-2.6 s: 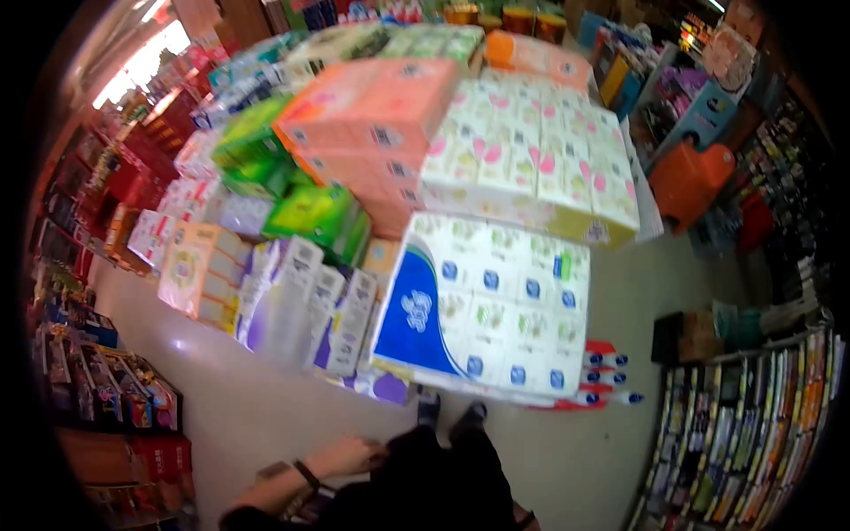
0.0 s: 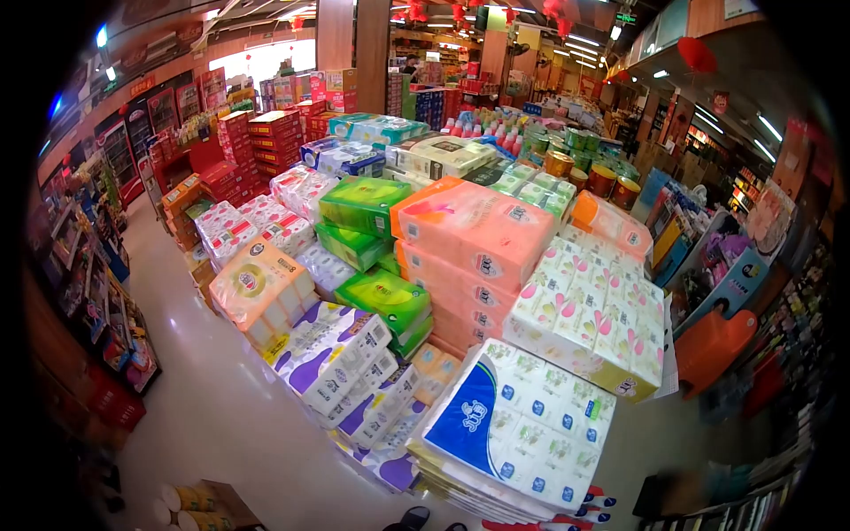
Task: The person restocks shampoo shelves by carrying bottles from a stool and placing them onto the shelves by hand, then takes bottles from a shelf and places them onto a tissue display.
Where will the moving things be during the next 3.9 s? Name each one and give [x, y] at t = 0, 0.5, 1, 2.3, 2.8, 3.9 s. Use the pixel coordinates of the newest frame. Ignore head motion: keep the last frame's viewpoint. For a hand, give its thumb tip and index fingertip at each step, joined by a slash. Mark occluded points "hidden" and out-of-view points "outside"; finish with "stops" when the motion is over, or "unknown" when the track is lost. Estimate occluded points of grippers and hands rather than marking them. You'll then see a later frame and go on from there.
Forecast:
white shampoo bottle with blue pump: [574, 527] [574, 527] [574, 527] [572, 529] outside hidden
left hand: [442, 478]/[443, 471] [423, 478]/[426, 474] outside outside/[585, 528] outside unknown

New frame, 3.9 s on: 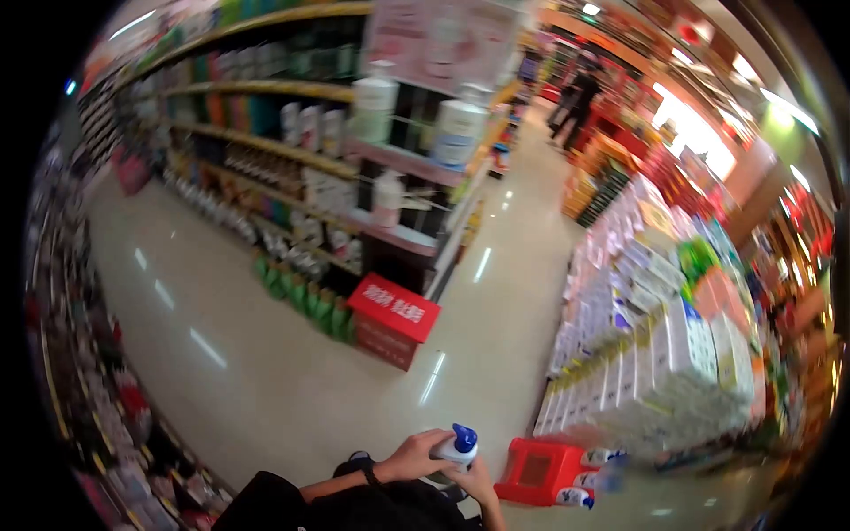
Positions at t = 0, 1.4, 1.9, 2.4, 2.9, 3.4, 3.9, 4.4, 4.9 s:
white shampoo bottle with blue pump: [456, 450] [226, 177] [255, 123] [296, 120] [309, 126] [311, 131] [308, 130] [308, 130] [294, 113]
left hand: [456, 464]/[455, 434] [231, 200]/[228, 193] [251, 134]/[255, 126] [295, 119]/[300, 112] [309, 119]/[312, 111] [312, 124]/[316, 116] [307, 123]/[312, 116] [306, 124]/[310, 114] [281, 118]/[283, 116]
right hand: [440, 467]/[450, 446] [235, 200]/[238, 200] [252, 138]/[262, 133] [258, 144]/[264, 142] [253, 148]/[257, 147] [253, 151]/[255, 151] [250, 157]/[253, 157] [255, 149]/[257, 150] [259, 163]/[261, 166]

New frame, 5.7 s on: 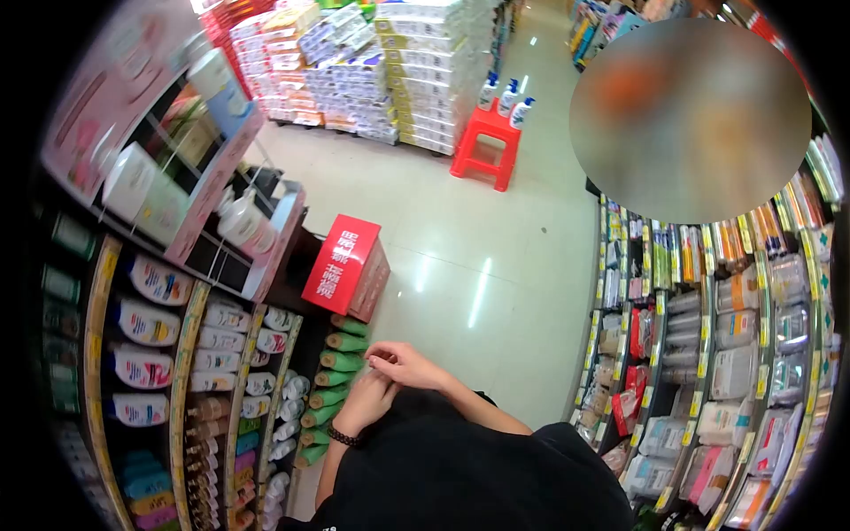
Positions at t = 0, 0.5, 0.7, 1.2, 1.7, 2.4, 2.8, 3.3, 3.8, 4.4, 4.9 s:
white shampoo bottle with blue pump: [487, 94] [487, 94] [487, 94] [487, 94] [487, 94] [487, 94] [488, 95] [488, 91] [508, 92] [519, 101] [527, 164]
left hand: [399, 379]/[400, 371] [455, 256]/[452, 255] [463, 204]/[464, 197] [471, 146]/[471, 142] [497, 78]/[496, 77] [496, 73]/[493, 70] [490, 81]/[486, 81] [496, 78]/[493, 83] [515, 75]/[516, 77] [522, 79]/[521, 79] [551, 152]/[528, 156]
right hand: [372, 361]/[368, 358] [458, 250]/[454, 249] [467, 188]/[464, 187] [483, 133]/[478, 133] [504, 90]/[501, 91] [499, 71]/[497, 77] [493, 77]/[498, 83] [496, 80]/[499, 84] [519, 83]/[516, 78] [526, 86]/[518, 83] [523, 130]/[515, 131]

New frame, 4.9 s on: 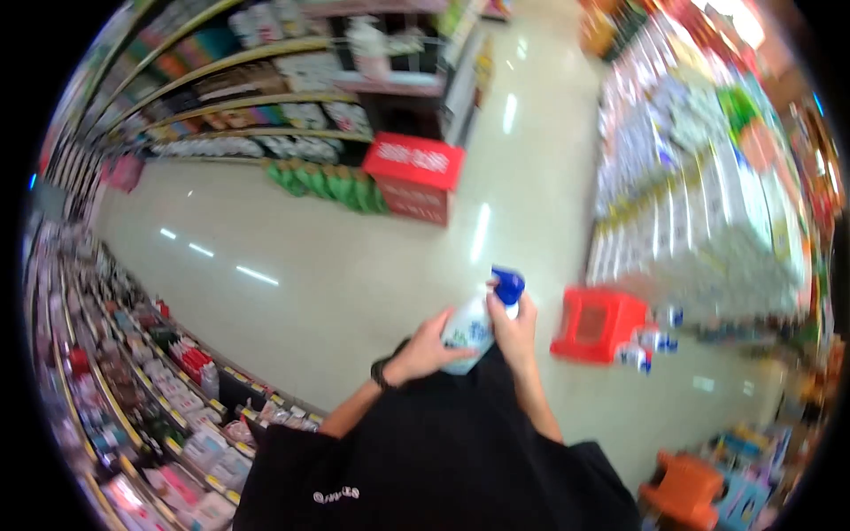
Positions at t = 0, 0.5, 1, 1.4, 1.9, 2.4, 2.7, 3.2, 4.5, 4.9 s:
white shampoo bottle with blue pump: [474, 325] [291, 293] [213, 241] [210, 210] [188, 145] [221, 48] [240, 31] [258, 30] hidden hidden
left hand: [473, 353]/[467, 317] [271, 296]/[267, 286] [185, 232]/[188, 231] [186, 203]/[187, 202] [166, 142]/[171, 138] [207, 51]/[209, 46] [228, 30]/[229, 23] [244, 28]/[243, 26] [235, 158]/[247, 157] [256, 190]/[270, 194]
right hand: [485, 297]/[491, 288] [280, 307]/[278, 289] [197, 240]/[201, 235] [190, 207]/[201, 201] [166, 153]/[179, 140] [203, 65]/[213, 49] [213, 52]/[223, 36] [228, 46]/[232, 36] [238, 206]/[246, 209] [263, 230]/[273, 235]

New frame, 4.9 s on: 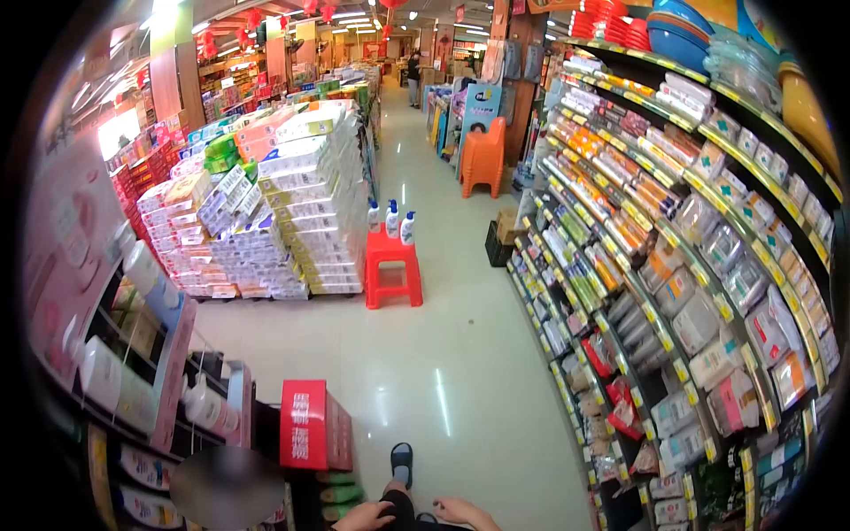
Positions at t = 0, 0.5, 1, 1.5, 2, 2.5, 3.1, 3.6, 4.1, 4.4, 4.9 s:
white shampoo bottle with blue pump: [392, 223] [392, 223] [392, 223] [392, 223] [392, 223] [394, 224] [392, 226] [394, 211] [421, 210] [412, 216] [414, 265]
left hand: [394, 517]/[392, 506] [377, 349]/[376, 343] [396, 272]/[395, 271] [398, 215]/[398, 214] [392, 194]/[393, 195] [387, 200]/[386, 205] [388, 200]/[390, 206] [390, 174]/[396, 179] [408, 167]/[415, 171] [413, 179]/[399, 182] [425, 217]/[408, 230]
right hand: [434, 512]/[433, 504] [408, 369]/[409, 367] [399, 269]/[395, 272] [414, 202]/[411, 204] [398, 190]/[396, 193] [391, 202]/[393, 206] [393, 201]/[394, 206] [400, 199]/[395, 192] [425, 190]/[417, 190] [419, 190]/[410, 192] [433, 231]/[420, 243]

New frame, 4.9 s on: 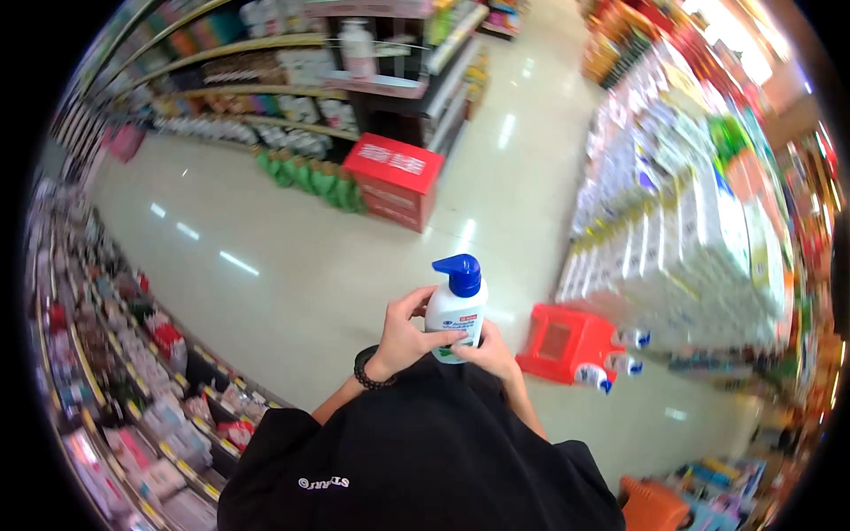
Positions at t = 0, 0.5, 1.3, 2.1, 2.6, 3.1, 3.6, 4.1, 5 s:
white shampoo bottle with blue pump: [454, 315] [308, 286] [214, 222] [183, 159] [212, 95] [234, 39] [255, 25] [268, 25] [262, 20]
left hand: [461, 335]/[449, 289] [261, 292]/[247, 273] [177, 197]/[172, 193] [152, 138]/[153, 137] [187, 81]/[193, 73] [215, 33]/[215, 25] [234, 24]/[238, 15] [244, 26]/[249, 19] [245, 25]/[245, 20]
right hand: [451, 349]/[449, 319] [291, 320]/[281, 299] [186, 213]/[188, 209] [160, 157]/[165, 151] [186, 91]/[195, 88] [215, 41]/[226, 27] [226, 31]/[241, 19] [217, 56]/[226, 49] [235, 97]/[240, 97]

